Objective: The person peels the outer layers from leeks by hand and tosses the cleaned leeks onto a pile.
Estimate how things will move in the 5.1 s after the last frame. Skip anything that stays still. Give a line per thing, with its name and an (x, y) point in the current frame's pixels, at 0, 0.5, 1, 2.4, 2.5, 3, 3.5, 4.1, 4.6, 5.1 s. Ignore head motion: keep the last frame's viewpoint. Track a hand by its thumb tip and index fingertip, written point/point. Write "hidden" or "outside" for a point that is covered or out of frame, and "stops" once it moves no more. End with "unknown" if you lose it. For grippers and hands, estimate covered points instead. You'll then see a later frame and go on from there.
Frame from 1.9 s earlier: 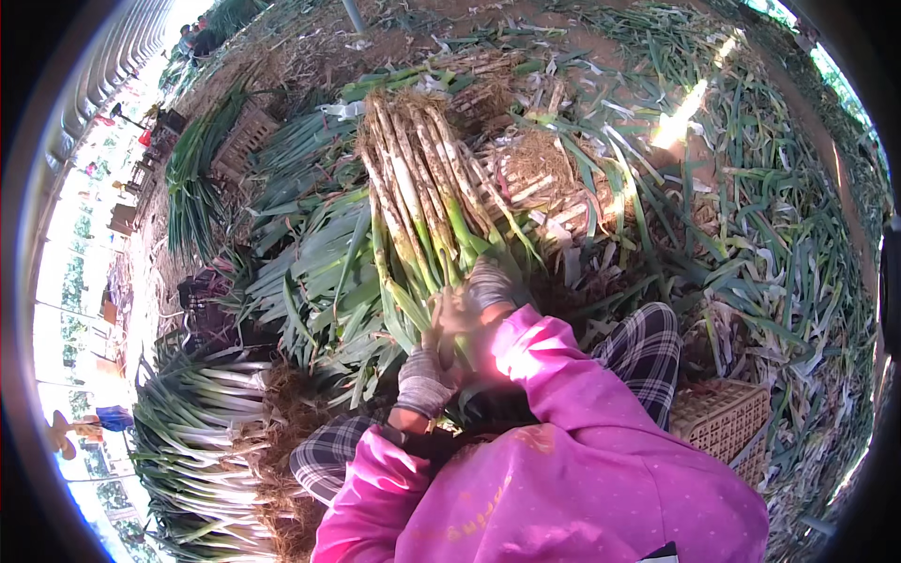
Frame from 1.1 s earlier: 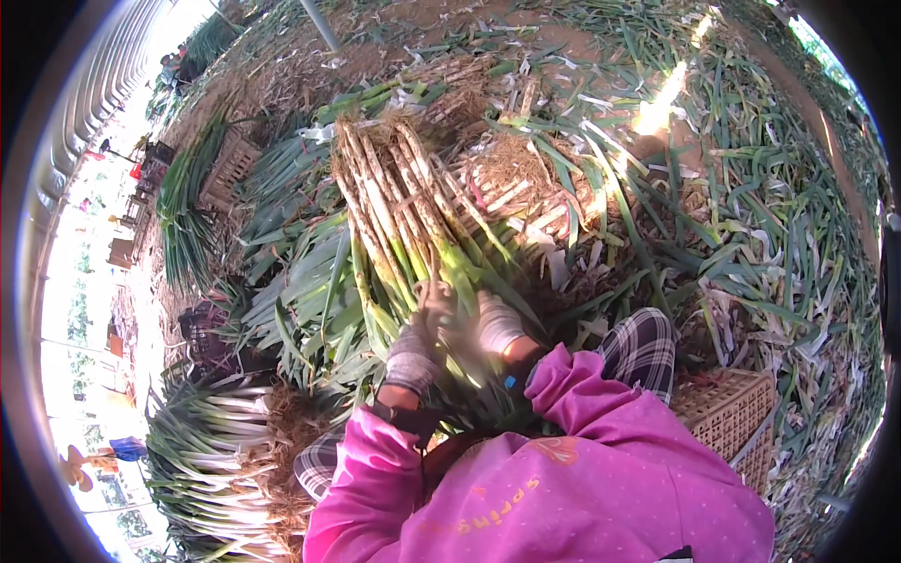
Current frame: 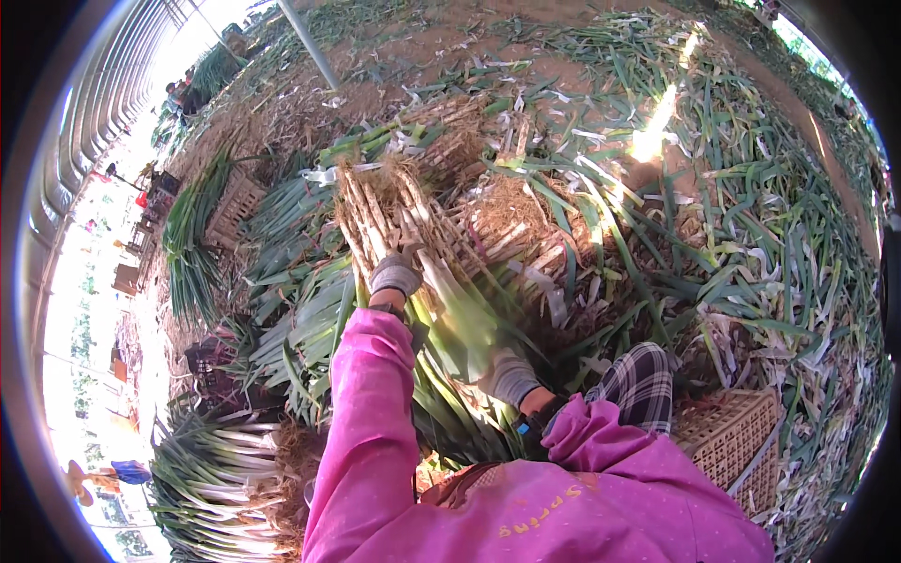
bunch of leeks: (459, 310) (475, 323) (577, 309) (528, 303) (521, 305) (523, 303) (516, 313) (519, 309) (550, 314) (498, 307)
left hand: (415, 272)/(417, 243) (426, 336)/(427, 310) (473, 430)/(455, 393) (457, 369)/(444, 340) (452, 342)/(435, 316) (427, 262)/(432, 246) (460, 404)/(444, 376) (429, 276)/(430, 255) (475, 401)/(466, 372) (479, 417)/(459, 395)
right hand: (486, 370)/(492, 356) (494, 380)/(498, 371) (554, 336)/(553, 321) (511, 344)/(511, 336) (511, 345)/(512, 336) (515, 356)/(516, 338) (496, 371)/(497, 345) (511, 356)/(515, 342) (533, 345)/(528, 331) (495, 332)/(496, 328)

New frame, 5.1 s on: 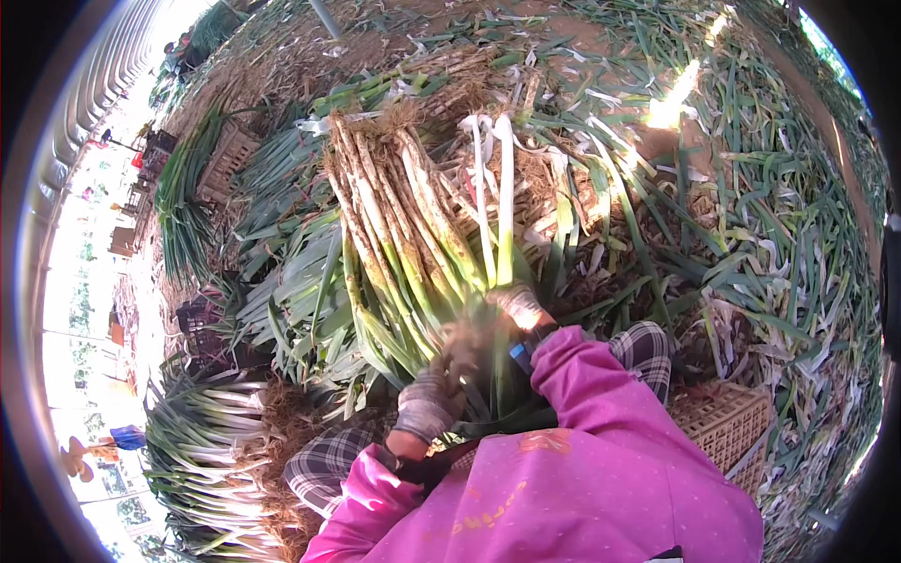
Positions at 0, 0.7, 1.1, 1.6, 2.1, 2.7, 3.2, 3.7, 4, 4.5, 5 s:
bunch of leeks: (498, 265) (507, 275) (507, 272) (507, 275) (533, 293) (523, 265) (509, 265) (534, 271) (528, 276) (533, 276) (523, 278)
left hand: (468, 385)/(449, 359) (449, 322)/(437, 289) (428, 222)/(431, 199) (429, 250)/(426, 226) (421, 297)/(403, 276) (467, 372)/(451, 348) (482, 364)/(466, 334) (485, 388)/(477, 348) (463, 315)/(447, 279) (447, 215)/(448, 198) (438, 208)/(448, 183)
right hand: (493, 291)/(495, 288) (487, 310)/(492, 307) (490, 319)/(497, 308) (495, 323)/(498, 312) (526, 335)/(525, 324) (508, 288)/(508, 287) (497, 295)/(499, 295) (520, 298)/(514, 300) (506, 313)/(507, 310) (516, 321)/(516, 316) (509, 319)/(511, 315)

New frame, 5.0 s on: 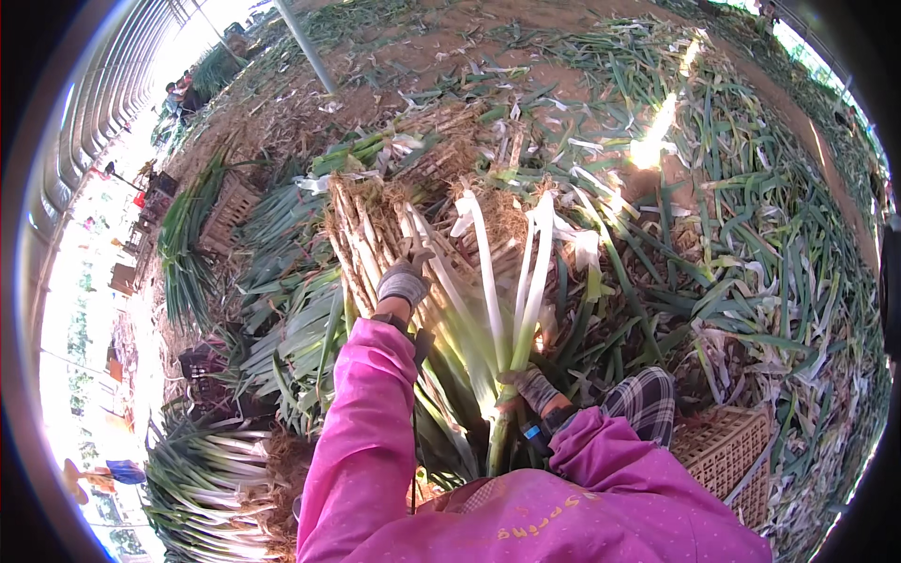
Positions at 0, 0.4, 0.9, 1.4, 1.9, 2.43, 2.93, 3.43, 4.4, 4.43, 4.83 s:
bunch of leeks: (510, 335) (528, 340) (520, 348) (480, 324) (468, 330) (483, 344) (501, 357) (522, 365) (501, 362) (489, 364) (490, 309)
left hand: (426, 275)/(434, 251) (449, 332)/(443, 313) (445, 437)/(431, 412) (451, 404)/(443, 378) (435, 359)/(436, 339) (434, 369)/(425, 340) (424, 315)/(429, 290) (435, 326)/(435, 307) (439, 347)/(420, 336) (440, 336)/(429, 327) (518, 346)/(480, 286)
right hand: (498, 374)/(500, 370) (514, 372)/(516, 370) (525, 373)/(508, 374) (473, 356)/(473, 353) (459, 369)/(460, 360) (473, 388)/(474, 379) (489, 396)/(493, 395) (506, 402)/(508, 400) (499, 407)/(500, 406) (497, 413)/(497, 409) (470, 423)/(501, 367)

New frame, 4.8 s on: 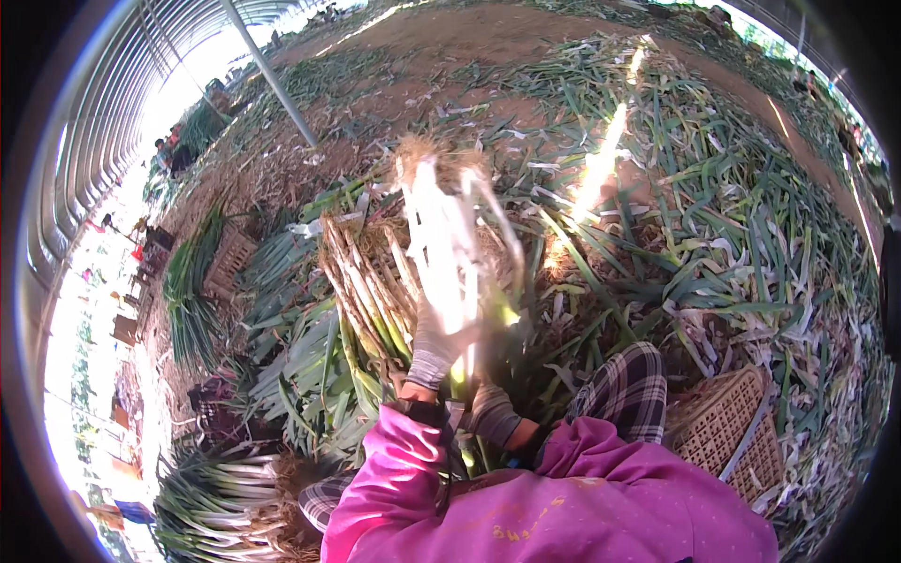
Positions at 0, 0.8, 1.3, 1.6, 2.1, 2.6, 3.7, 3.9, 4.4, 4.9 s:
bunch of leeks: (455, 303) (475, 348) (457, 318) (449, 332) (460, 329) (476, 325) (535, 336) (555, 337) (572, 329) (526, 343)
broad outer leek leaf: hidden (497, 280) (650, 192) hidden hidden hidden hidden hidden hidden hidden
left hand: (478, 324)/(441, 281) (512, 387)/(495, 347) (478, 382)/(471, 356) (468, 384)/(465, 355) (481, 371)/(477, 351) (492, 371)/(488, 345) (553, 360)/(541, 336) (548, 356)/(546, 336) (571, 361)/(552, 331) (532, 373)/(523, 340)
right hand: (454, 411)/(476, 358) (485, 255)/(455, 240) (754, 99)/(757, 95) (582, 189)/(588, 174) (693, 74)/(703, 80) (737, 114)/(752, 99) (559, 277)/(542, 225) (593, 288)/(595, 233) (682, 178)/(684, 172) (521, 300)/(516, 261)

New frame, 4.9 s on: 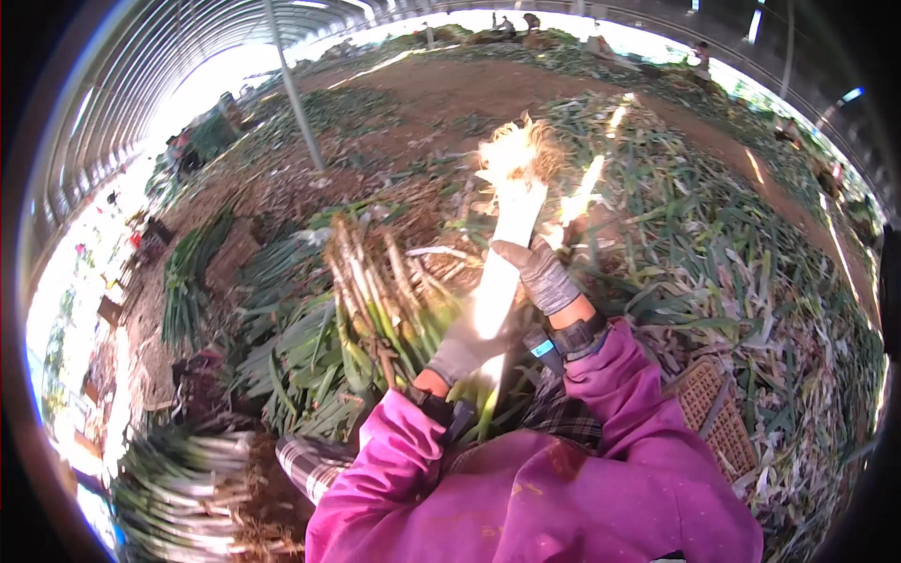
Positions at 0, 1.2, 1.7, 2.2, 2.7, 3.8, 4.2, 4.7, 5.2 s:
bunch of leeks: (497, 293) (185, 560) hidden hidden hidden hidden hidden hidden hidden
small bunch of leeks: hidden (415, 319) (415, 319) (415, 319) (427, 326) (434, 327) (431, 324) (427, 315) (432, 314)
left hand: (501, 326)/(495, 300) (214, 557)/(209, 552) (310, 419)/(296, 402) (403, 393)/(382, 372) (434, 404)/(406, 384) (430, 401)/(410, 382) (430, 394)/(411, 366) (418, 360)/(405, 343) (414, 296)/(402, 293)
right hand: (494, 247)/(492, 224) (417, 275)/(409, 255) (463, 306)/(463, 304) (445, 348)/(443, 342) (448, 355)/(447, 360) (442, 371)/(449, 363) (439, 368)/(457, 356) (436, 379)/(446, 367) (444, 384)/(457, 370)

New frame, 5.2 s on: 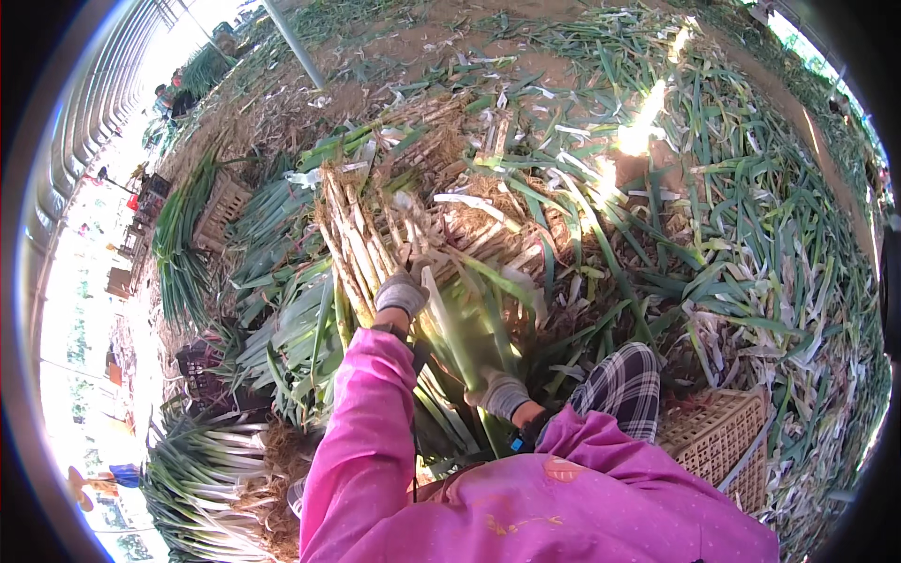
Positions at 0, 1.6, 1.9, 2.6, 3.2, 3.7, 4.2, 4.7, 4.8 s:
small bunch of leeks: (453, 338) (435, 339) (458, 333) (480, 343) (488, 349) (487, 329) (469, 335) (458, 330) (454, 331)
left hand: (428, 280)/(414, 272) (427, 457)/(389, 432) (439, 458)/(406, 429) (470, 469)/(441, 436) (471, 474)/(450, 451) (457, 386)/(435, 357) (410, 301)/(382, 289) (422, 346)/(399, 327) (430, 346)/(407, 326)
right hand: (469, 395)/(484, 366) (434, 362)/(440, 354) (442, 356)/(445, 350) (472, 368)/(468, 366) (486, 364)/(483, 366) (477, 360)/(472, 364) (473, 357)/(481, 350) (449, 361)/(455, 350) (448, 363)/(455, 349)

